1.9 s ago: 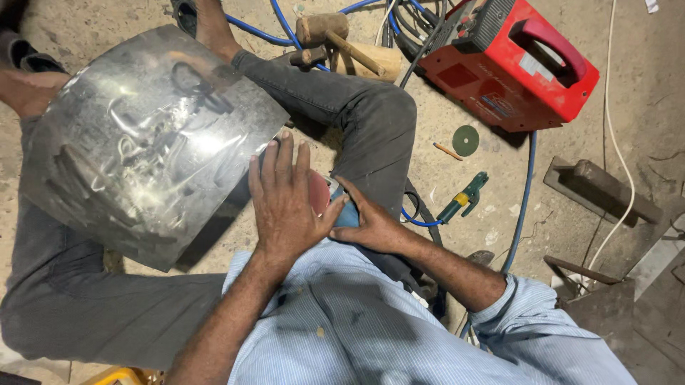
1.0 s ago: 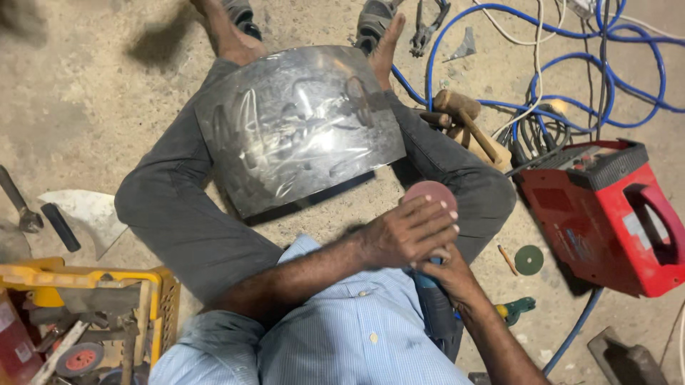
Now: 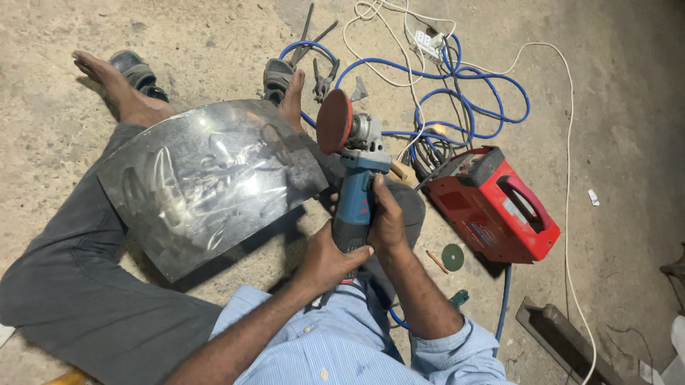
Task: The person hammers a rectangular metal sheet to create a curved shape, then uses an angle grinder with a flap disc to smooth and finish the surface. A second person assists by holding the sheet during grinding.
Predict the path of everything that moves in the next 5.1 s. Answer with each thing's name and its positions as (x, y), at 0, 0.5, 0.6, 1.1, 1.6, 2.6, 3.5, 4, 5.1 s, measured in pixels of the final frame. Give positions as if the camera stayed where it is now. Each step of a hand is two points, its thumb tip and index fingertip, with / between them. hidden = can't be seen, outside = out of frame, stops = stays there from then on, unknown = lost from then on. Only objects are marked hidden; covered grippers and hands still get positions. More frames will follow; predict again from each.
blue angle grinder with red disc: (361, 182) (377, 182) (379, 183) (364, 182) (318, 183) (314, 179) (310, 202) (280, 194) (309, 213)
left hand: (371, 252)/(355, 228) (380, 266)/(358, 233) (381, 264)/(359, 228) (373, 266)/(360, 250) (310, 206)/(323, 201) (223, 231)/(204, 225) (105, 213)/(113, 215) (108, 215)/(115, 216) (117, 215)/(126, 216)
right hand: (384, 178)/(348, 183) (403, 177)/(367, 184) (403, 176)/(366, 185) (368, 190)/(344, 180) (317, 186)/(325, 173) (309, 178)/(316, 171) (304, 208)/(308, 192) (273, 204)/(283, 183) (304, 225)/(311, 199)

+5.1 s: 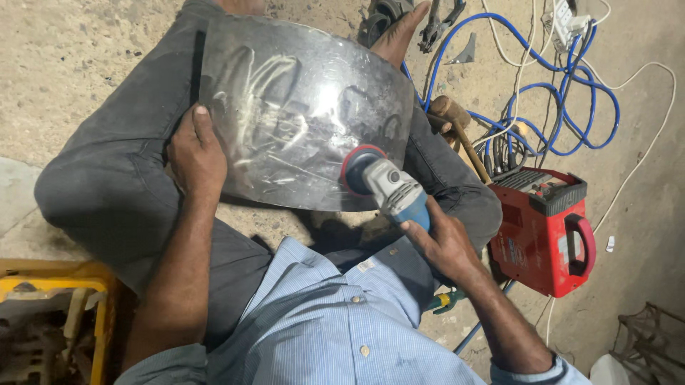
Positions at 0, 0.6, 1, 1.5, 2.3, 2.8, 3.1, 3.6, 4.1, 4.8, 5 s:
blue angle grinder with red disc: (409, 210) (392, 193) (420, 160) (404, 163) (408, 173) (417, 165) (410, 175) (421, 174) (410, 172) (425, 138) (401, 161)
curved metal sheet: (304, 114) (304, 115) (302, 116) (298, 112) (284, 108) (289, 106) stops
left hand: (201, 110)/(203, 109) (202, 113)/(208, 113) (203, 112)/(203, 108) (200, 109)/(206, 109) (192, 106)/(203, 121) (195, 102)/(205, 124) (197, 103)/(206, 123) (195, 103)/(206, 110) (191, 104)/(202, 117) (193, 103)/(205, 115) (192, 102)/(201, 110)
right hand: (402, 223)/(414, 192) (383, 207)/(395, 171) (410, 165)/(417, 138) (401, 179)/(412, 154) (408, 184)/(414, 161) (414, 181)/(419, 160) (410, 191)/(417, 172) (417, 186)/(423, 166) (406, 179)/(417, 156) (425, 133)/(430, 123) (398, 175)/(410, 151)

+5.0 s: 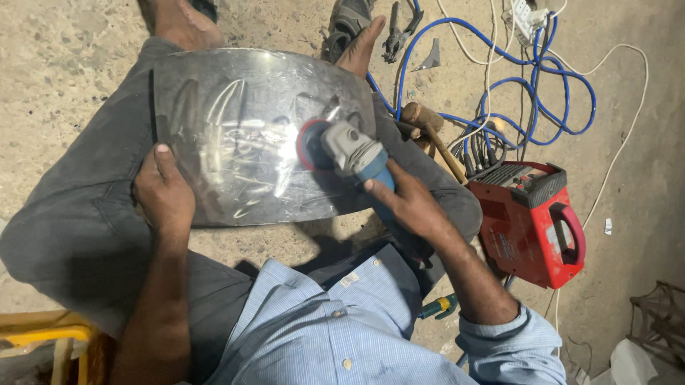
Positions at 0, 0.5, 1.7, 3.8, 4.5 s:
blue angle grinder with red disc: (371, 171) (379, 159) (447, 224) hidden (429, 247)
curved metal sheet: (264, 137) (268, 138) (275, 129) (304, 111) (251, 129)
left hand: (161, 145)/(173, 150) (165, 146)/(177, 148) (170, 151)/(159, 145) (296, 171)/(275, 132) (184, 165)/(135, 139)
right hand: (369, 185)/(380, 160) (371, 169)/(381, 144) (440, 238)/(431, 224) unknown

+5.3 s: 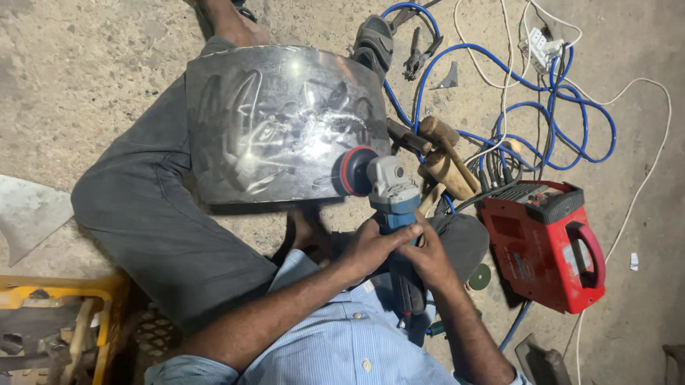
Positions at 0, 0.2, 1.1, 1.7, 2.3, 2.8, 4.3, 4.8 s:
blue angle grinder with red disc: (398, 216) (392, 203) (384, 192) (376, 194) (467, 228) (483, 230) (435, 216) (377, 218)
curved metal sheet: (287, 124) (287, 124) (287, 124) (287, 124) (291, 74) (280, 70) (310, 119) (310, 119)
left hand: (413, 229)/(411, 226) (406, 224)/(401, 221) (403, 205)/(398, 206) (403, 210)/(394, 211) (230, 106)/(198, 100) (207, 88)/(217, 95) (366, 205)/(360, 207) (398, 240)/(391, 233)
right hand: (398, 243)/(402, 206) (389, 251)/(401, 207) (380, 233)/(400, 193) (377, 240)/(396, 192) (452, 260)/(466, 224) (468, 263)/(478, 228) (430, 254)/(448, 219) (381, 258)/(398, 215)

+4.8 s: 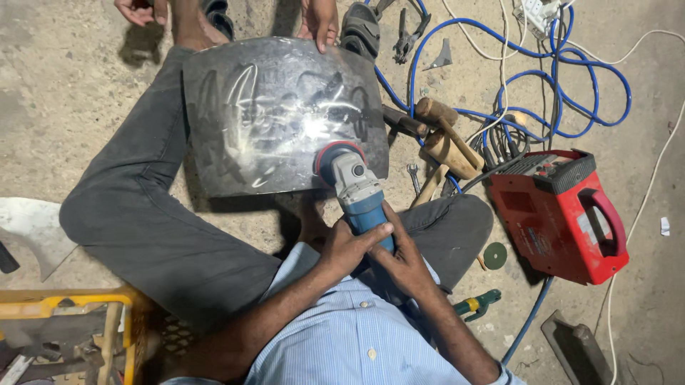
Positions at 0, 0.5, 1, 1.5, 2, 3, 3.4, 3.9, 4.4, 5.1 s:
blue angle grinder with red disc: (365, 210) (393, 208) (356, 211) (379, 205) (338, 217) (344, 209) (396, 191) (371, 194) (356, 186) (365, 183)
left hand: (386, 230)/(381, 223) (412, 232)/(403, 227) (379, 229)/(376, 225) (397, 221)/(391, 222) (366, 225)/(360, 219) (368, 219)/(366, 225) (416, 199)/(406, 199) (393, 202)/(385, 207) (381, 195)/(374, 202) (387, 189)/(383, 198)
right hand: (372, 249)/(386, 204) (396, 247)/(412, 206) (367, 246)/(377, 204) (384, 236)/(396, 201) (356, 246)/(364, 206) (360, 240)/(366, 201) (400, 223)/(411, 192) (378, 226)/(388, 192) (370, 221)/(379, 186) (374, 216)/(384, 182)

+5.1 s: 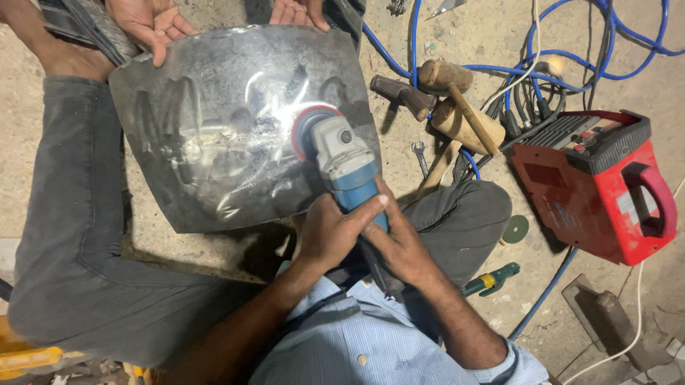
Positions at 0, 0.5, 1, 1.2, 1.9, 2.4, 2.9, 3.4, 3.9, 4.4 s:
blue angle grinder with red disc: (354, 184) (393, 173) (370, 174) (380, 171) (392, 168) (334, 173) (364, 178) (386, 191) (342, 194) (380, 187)
left hand: (381, 201)/(376, 204) (417, 188)/(404, 186) (390, 192)/(383, 189) (403, 185)/(394, 182) (414, 179)/(405, 182) (357, 189)/(360, 193) (387, 195)/(385, 195) (406, 208)/(398, 206) (369, 211)/(369, 206) (401, 205)/(401, 202)
right hand: (366, 224)/(379, 177) (400, 206)/(411, 169) (377, 211)/(389, 171) (389, 205)/(399, 168) (399, 199)/(412, 164) (350, 216)/(360, 169) (374, 216)/(387, 171) (391, 226)/(404, 184) (359, 234)/(372, 185) (385, 224)/(401, 179)

